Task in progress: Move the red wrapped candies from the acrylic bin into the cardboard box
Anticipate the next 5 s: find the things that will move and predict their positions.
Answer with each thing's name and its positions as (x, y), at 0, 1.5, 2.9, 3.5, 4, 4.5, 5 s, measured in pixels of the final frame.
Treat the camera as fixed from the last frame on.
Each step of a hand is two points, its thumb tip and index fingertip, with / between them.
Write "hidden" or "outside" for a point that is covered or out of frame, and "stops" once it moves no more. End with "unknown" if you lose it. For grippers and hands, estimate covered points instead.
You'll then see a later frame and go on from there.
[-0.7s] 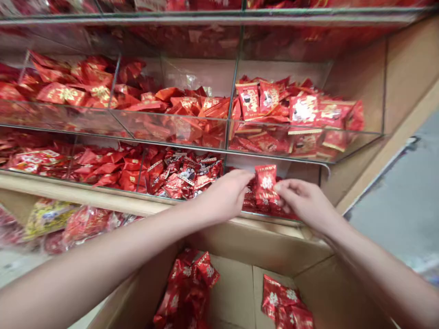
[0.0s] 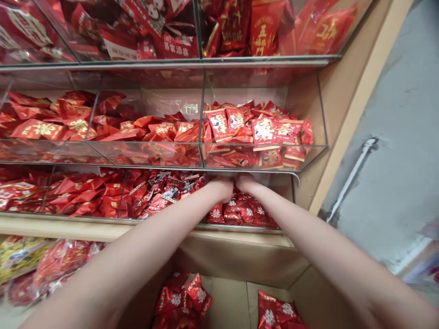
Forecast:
red wrapped candy: hidden hidden hidden hidden outside (243, 245) (251, 247)
right hand: (236, 183)/(236, 184) (253, 196)/(247, 193) unknown

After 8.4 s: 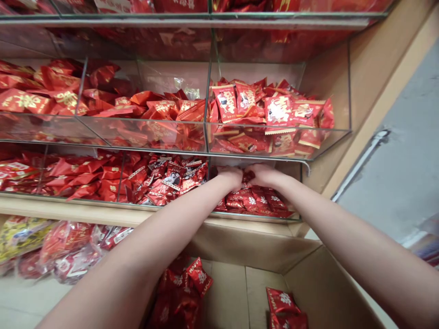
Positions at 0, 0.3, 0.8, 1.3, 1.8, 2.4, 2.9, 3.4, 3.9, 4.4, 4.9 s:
left hand: (247, 188)/(240, 174) (247, 189)/(242, 173) (251, 190)/(251, 174) (249, 187)/(247, 170) (245, 181)/(245, 173) (215, 236)/(225, 234) (218, 268)/(230, 271) (226, 192)/(229, 188) (225, 197)/(226, 195) (237, 288)/(236, 280) outside
right hand: (248, 185)/(244, 175) (246, 183)/(243, 175) (266, 192)/(262, 183) (262, 194)/(258, 193) (236, 205)/(239, 198) (233, 189)/(231, 187) (233, 185)/(224, 185) (229, 189)/(221, 184) (264, 193)/(259, 195) (276, 276)/(272, 282) unknown

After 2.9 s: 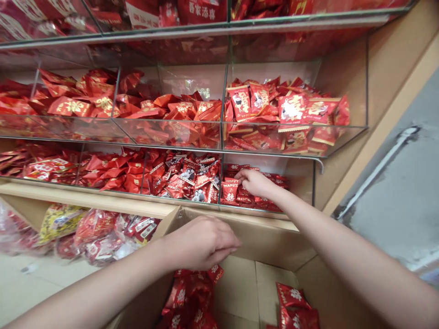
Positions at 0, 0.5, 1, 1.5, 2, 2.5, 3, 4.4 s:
red wrapped candy: hidden hidden hidden hidden hidden (247, 328) (245, 315) (254, 217)
left hand: (232, 252)/(243, 256) (238, 186)/(241, 183) (237, 191)/(238, 190) (249, 272)/(248, 265) outside outside/(246, 297) (250, 308)/(249, 278) (257, 213)/(261, 222)
right hand: (245, 181)/(235, 180) (240, 185)/(232, 180) (275, 189)/(270, 191) (286, 265)/(282, 271) unknown

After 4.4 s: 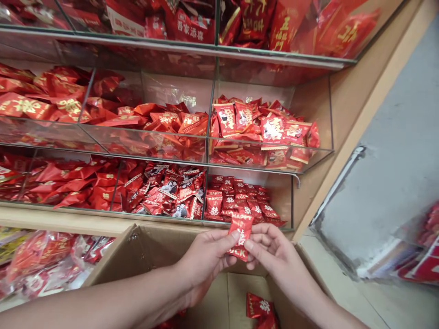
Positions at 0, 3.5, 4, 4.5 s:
left hand: (243, 233)/(247, 242) outside outside/(239, 320) outside/(239, 323)
right hand: (248, 242)/(249, 235) (260, 193)/(259, 191) unknown

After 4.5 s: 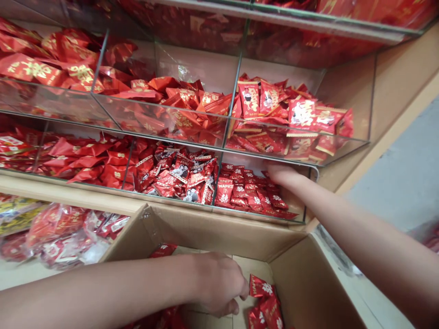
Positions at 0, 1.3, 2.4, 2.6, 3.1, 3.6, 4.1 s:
left hand: (237, 317)/(245, 302) (227, 301)/(233, 302) (220, 311)/(233, 298) (219, 310)/(234, 297) (216, 308)/(230, 294) (217, 311)/(227, 288) (214, 303)/(222, 284)

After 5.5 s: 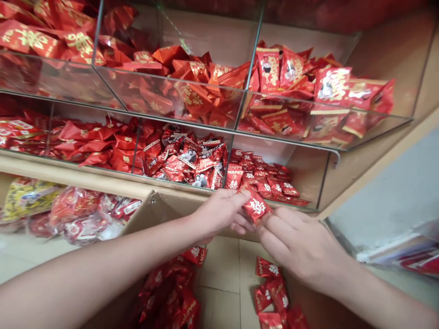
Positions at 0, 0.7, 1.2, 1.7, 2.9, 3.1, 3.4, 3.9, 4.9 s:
red wrapped candy: (255, 205) (259, 216) (255, 219) (261, 223) hidden hidden hidden hidden hidden
left hand: (257, 193)/(260, 211) (271, 208)/(269, 221) (262, 197)/(263, 214) (270, 205)/(268, 223) (260, 279)/(264, 279) (254, 289)/(261, 282) (249, 302)/(255, 285) (236, 310)/(241, 283) (229, 307)/(237, 283)
right hand: (268, 238)/(266, 244) (273, 223)/(270, 228) (269, 227)/(280, 243) (270, 232)/(268, 230) (276, 167)/(271, 167) (280, 171)/(272, 168) (287, 168)/(278, 166) (264, 240)/(265, 245) (254, 194)/(258, 196)

